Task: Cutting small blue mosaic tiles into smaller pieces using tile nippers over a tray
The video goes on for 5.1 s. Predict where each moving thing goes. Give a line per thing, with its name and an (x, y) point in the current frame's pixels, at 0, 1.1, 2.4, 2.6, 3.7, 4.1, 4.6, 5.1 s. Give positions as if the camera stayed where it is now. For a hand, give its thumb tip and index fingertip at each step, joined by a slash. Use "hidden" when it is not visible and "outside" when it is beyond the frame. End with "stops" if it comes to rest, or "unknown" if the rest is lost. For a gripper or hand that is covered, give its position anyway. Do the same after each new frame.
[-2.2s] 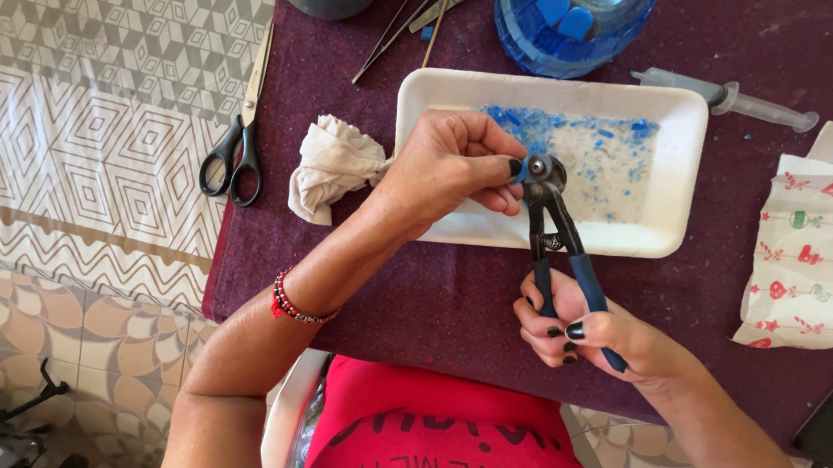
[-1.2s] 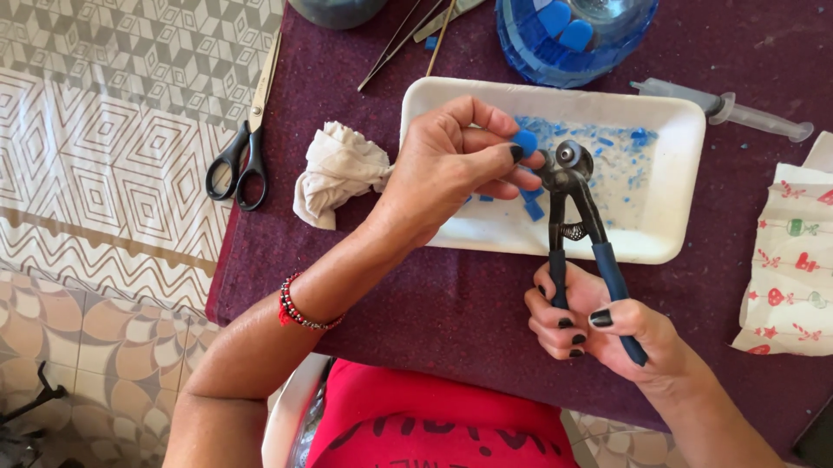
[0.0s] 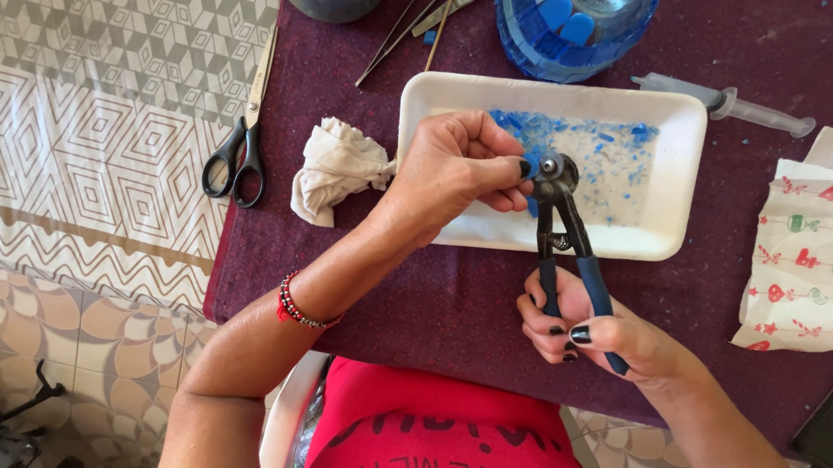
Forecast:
left hand: (524, 166)/(516, 155) (520, 174)/(538, 152) (527, 165)/(541, 152) (528, 165)/(541, 153) (526, 171)/(538, 156) (533, 171)/(542, 160) (528, 179)/(520, 157) (527, 183)/(517, 162)
right hand: (573, 338)/(544, 309) (587, 325)/(553, 303) (582, 338)/(544, 307) (577, 339)/(544, 307) (568, 335)/(537, 310) (575, 332)/(542, 312) (589, 334)/(545, 307) (582, 339)/(541, 310)

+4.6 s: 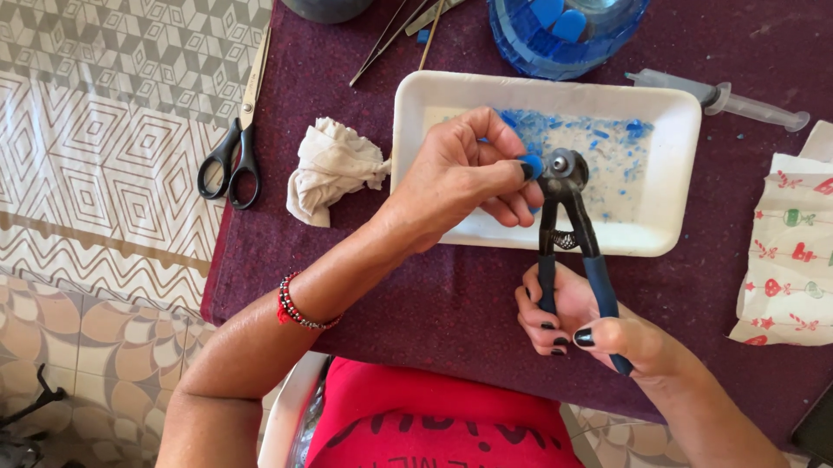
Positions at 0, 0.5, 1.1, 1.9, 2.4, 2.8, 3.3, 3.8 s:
right hand: (585, 331)/(542, 304) (578, 336)/(538, 308) (573, 331)/(538, 309) (568, 336)/(529, 314) (566, 332)/(529, 314) (566, 340)/(532, 317) (572, 339)/(531, 315) (564, 333)/(530, 313)

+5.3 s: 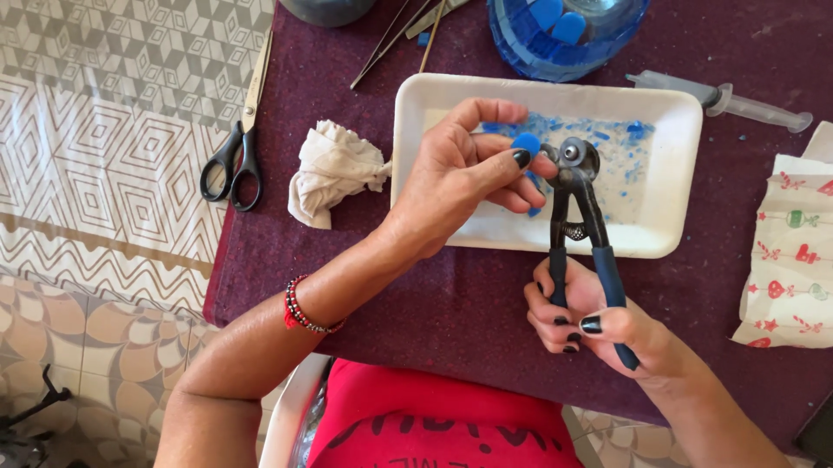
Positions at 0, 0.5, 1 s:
black tile nippers with blue handles: (577, 226) (570, 229) (559, 235)
small blue mosaic tile: (526, 144) (530, 158) (527, 165)
left hand: (528, 153)/(524, 121) (530, 167)/(507, 151) (523, 173)/(504, 161)

